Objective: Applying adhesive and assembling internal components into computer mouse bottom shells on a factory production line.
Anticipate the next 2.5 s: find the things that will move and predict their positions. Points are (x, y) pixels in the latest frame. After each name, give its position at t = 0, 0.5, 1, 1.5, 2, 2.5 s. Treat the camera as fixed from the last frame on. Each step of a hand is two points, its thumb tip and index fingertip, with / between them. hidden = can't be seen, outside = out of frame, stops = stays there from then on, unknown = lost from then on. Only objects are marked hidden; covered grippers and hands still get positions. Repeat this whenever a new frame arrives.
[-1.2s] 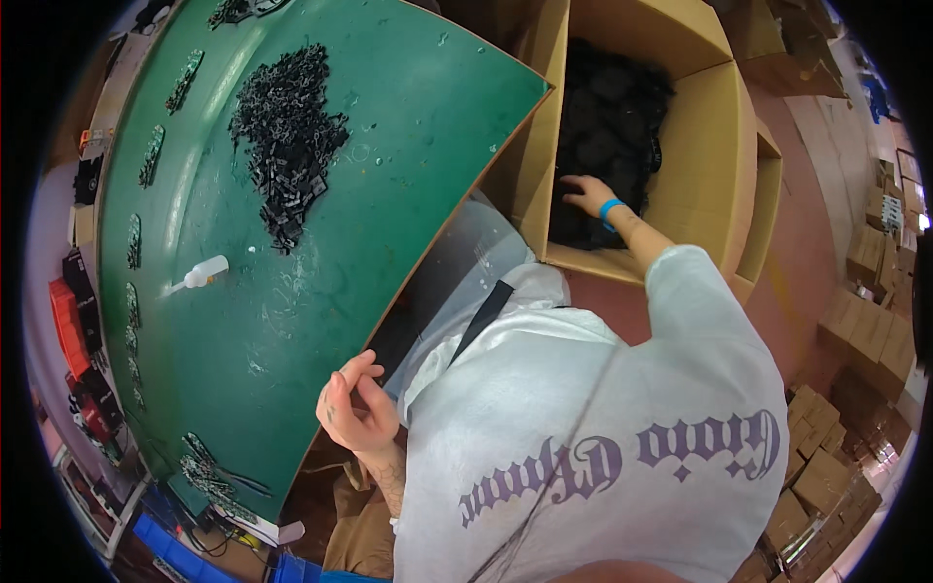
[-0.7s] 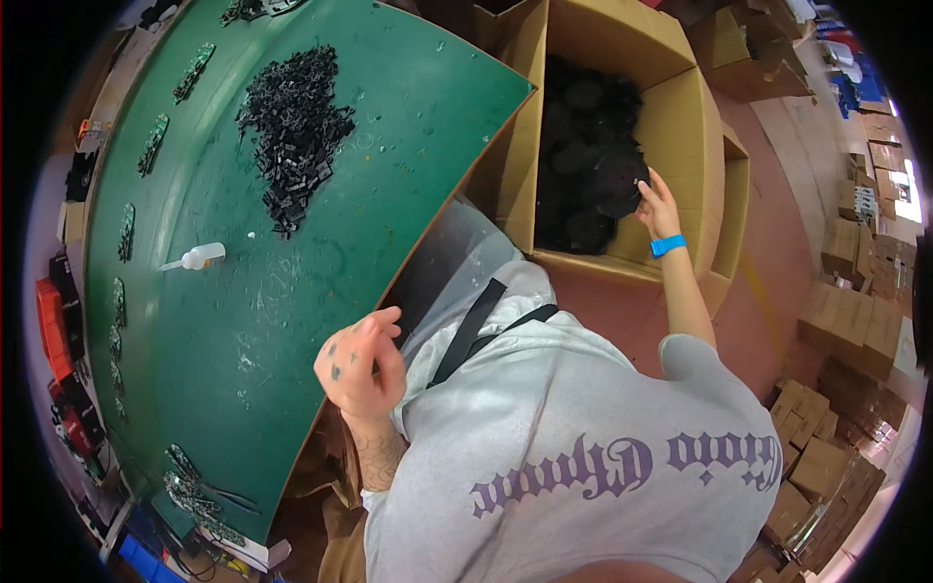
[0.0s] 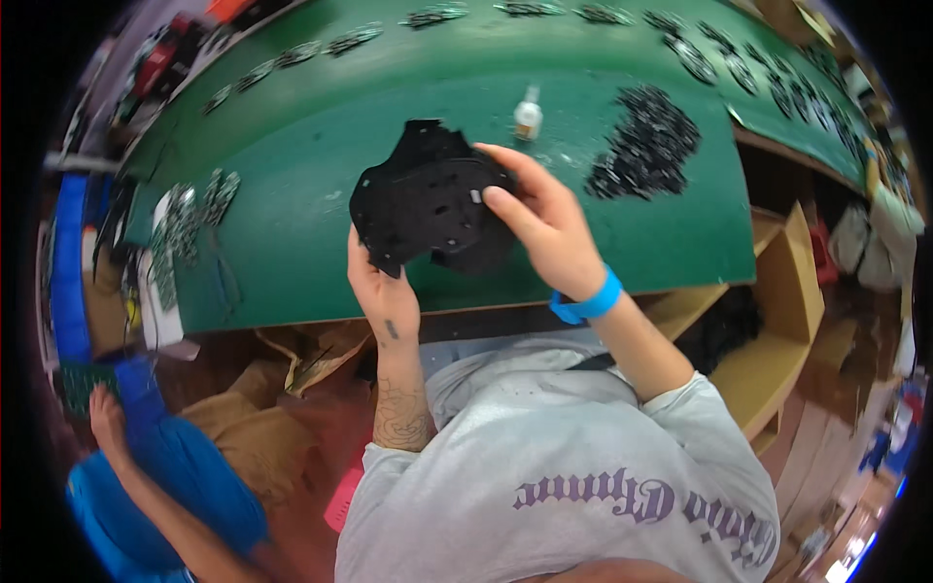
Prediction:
black mouse bottom shell: (423, 211) (344, 171) (494, 236) (519, 227) stops
black mouse bottom shell: (445, 204) (381, 185) (581, 244) (588, 234) stops
left hand: (380, 240)/(370, 203) (322, 212)/(322, 204) (470, 287)/(442, 239) (497, 303)/(494, 258) (558, 311)/(585, 292) (568, 311)/(588, 295)
right hand: (489, 195)/(485, 149) (383, 204)/(400, 161) (582, 258)/(614, 231) (695, 196)/(698, 186) (696, 193)/(698, 187) (618, 291)/(609, 274)

